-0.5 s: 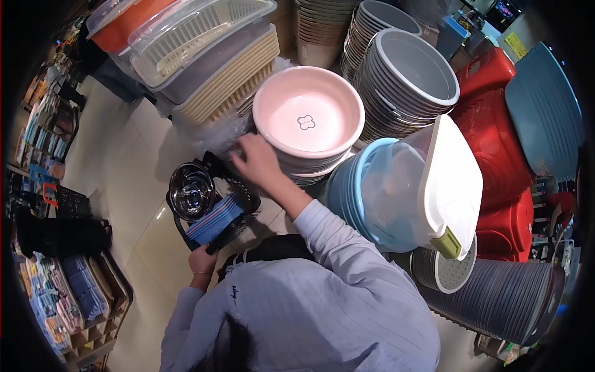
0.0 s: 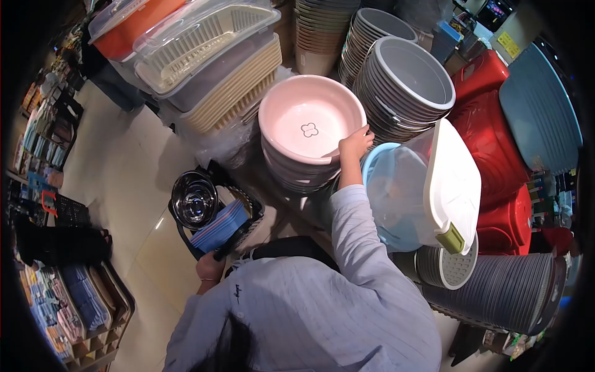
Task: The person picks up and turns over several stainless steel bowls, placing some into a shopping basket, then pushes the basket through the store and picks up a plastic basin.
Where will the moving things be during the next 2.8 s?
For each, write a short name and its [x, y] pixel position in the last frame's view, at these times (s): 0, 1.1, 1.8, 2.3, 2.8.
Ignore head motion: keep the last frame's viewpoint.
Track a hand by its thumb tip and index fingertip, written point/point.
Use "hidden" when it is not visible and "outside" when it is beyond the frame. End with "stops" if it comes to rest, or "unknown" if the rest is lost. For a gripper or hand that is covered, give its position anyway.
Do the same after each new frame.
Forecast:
pink plastic basin: [312, 119] [286, 104] [214, 192] [192, 181] [209, 208]
left hand: [224, 256]/[218, 255] [228, 261]/[220, 250] [185, 249]/[171, 232] [180, 252]/[161, 238] [159, 247]/[152, 231]
right hand: [349, 140]/[369, 128] [359, 127]/[369, 119] [287, 167]/[293, 159] [278, 167]/[282, 160] [273, 177]/[282, 175]

